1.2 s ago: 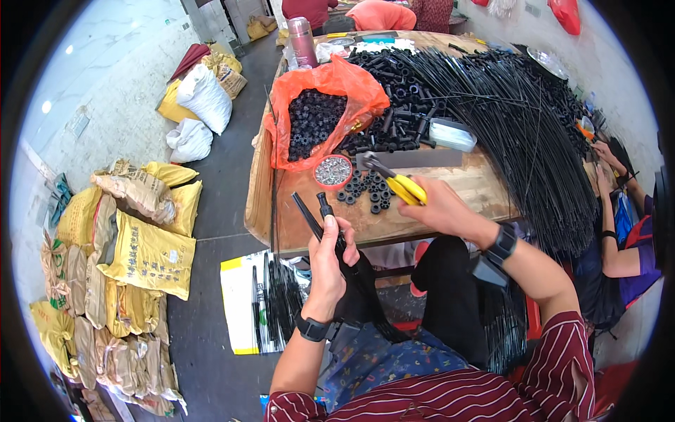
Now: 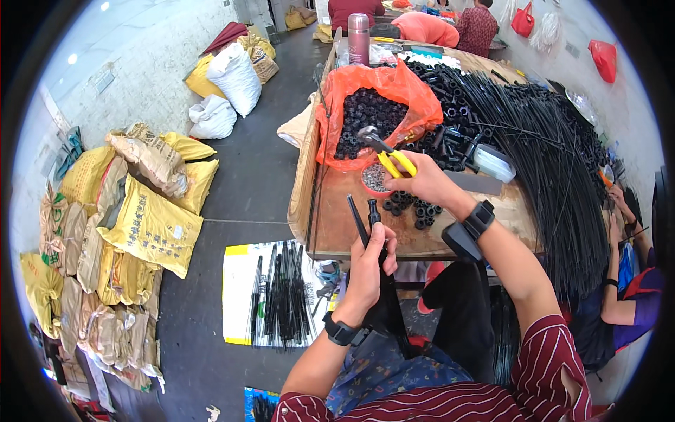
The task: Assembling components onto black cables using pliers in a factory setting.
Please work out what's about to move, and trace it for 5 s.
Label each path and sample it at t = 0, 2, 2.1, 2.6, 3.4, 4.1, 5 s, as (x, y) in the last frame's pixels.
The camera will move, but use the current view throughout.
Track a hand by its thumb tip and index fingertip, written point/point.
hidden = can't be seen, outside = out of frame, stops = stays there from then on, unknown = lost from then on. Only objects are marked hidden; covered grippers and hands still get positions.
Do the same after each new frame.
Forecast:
yellow-handled pliers: (389, 156) (451, 211) (452, 210) (454, 213) (451, 213) (448, 201) (459, 202)
bundle of black cables: (384, 272) (416, 274) (416, 274) (420, 274) (417, 273) (418, 271) (425, 269)
left hand: (378, 224)/(393, 236) (416, 221)/(426, 221) (417, 221)/(427, 221) (421, 222)/(429, 221) (417, 218)/(430, 224) (424, 220)/(431, 226) (430, 215)/(437, 231)
right hand: (391, 185)/(391, 171) (429, 236)/(428, 221) (430, 235)/(429, 220) (434, 236)/(431, 223) (429, 238)/(427, 223) (431, 221)/(436, 208) (444, 221)/(448, 210)

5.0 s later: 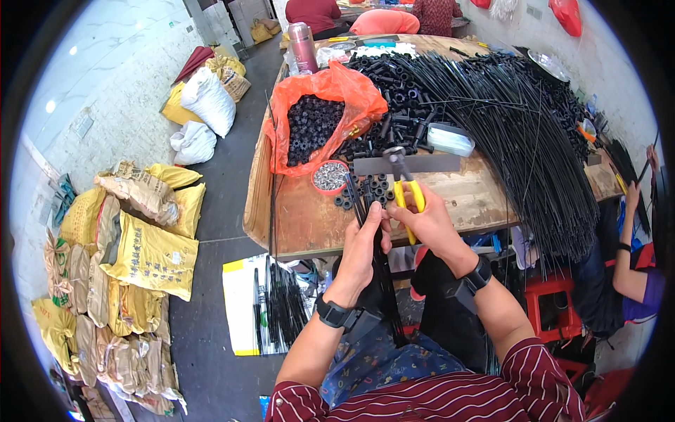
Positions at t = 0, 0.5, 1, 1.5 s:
yellow-handled pliers: (406, 187) (403, 194) (404, 195) (417, 219)
left hand: (375, 204)/(387, 219) (372, 204)/(391, 211) (373, 206)/(392, 211) (360, 209)/(386, 216)
right hand: (393, 208)/(397, 196) (389, 217)/(384, 207) (387, 220)/(382, 210) (413, 224)/(412, 237)

